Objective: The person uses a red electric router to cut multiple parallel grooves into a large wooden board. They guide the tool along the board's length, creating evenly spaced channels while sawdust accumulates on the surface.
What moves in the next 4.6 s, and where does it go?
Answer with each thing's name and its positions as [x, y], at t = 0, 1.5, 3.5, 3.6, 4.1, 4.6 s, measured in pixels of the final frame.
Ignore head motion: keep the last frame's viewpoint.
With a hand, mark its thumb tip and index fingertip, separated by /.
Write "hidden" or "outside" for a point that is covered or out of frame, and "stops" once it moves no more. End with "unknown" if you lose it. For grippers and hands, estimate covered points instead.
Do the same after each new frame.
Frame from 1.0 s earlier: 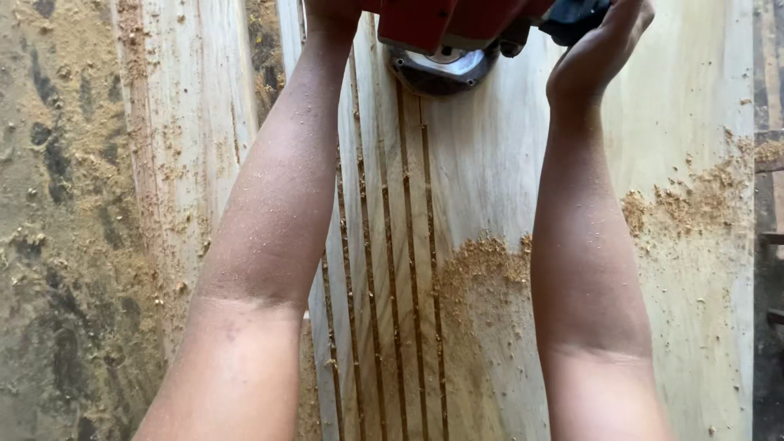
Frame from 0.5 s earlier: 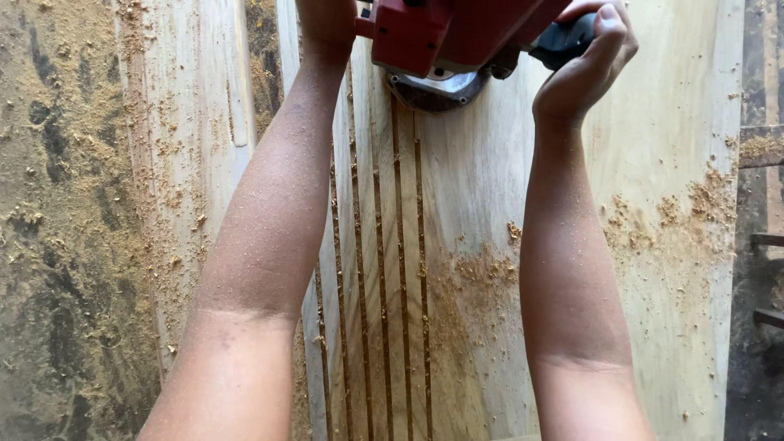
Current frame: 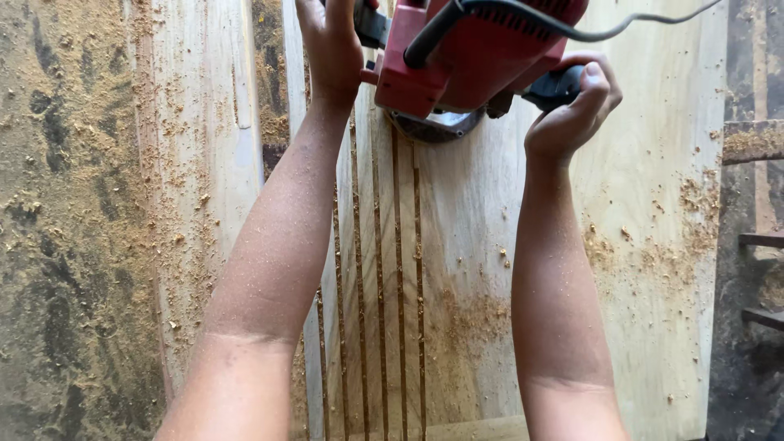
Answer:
red electric router: [466, 55] [482, 203] [481, 383] [481, 392] [475, 425] outside
left hand: outside [358, 177]/[374, 182] [374, 348]/[381, 351] [370, 358]/[378, 360] [365, 413]/[380, 410] outside/[383, 439]
right hand: [599, 72]/[562, 70] [594, 230]/[587, 209] [599, 409]/[569, 388] [598, 419]/[569, 397] [590, 440]/[562, 418] outside/[560, 435]

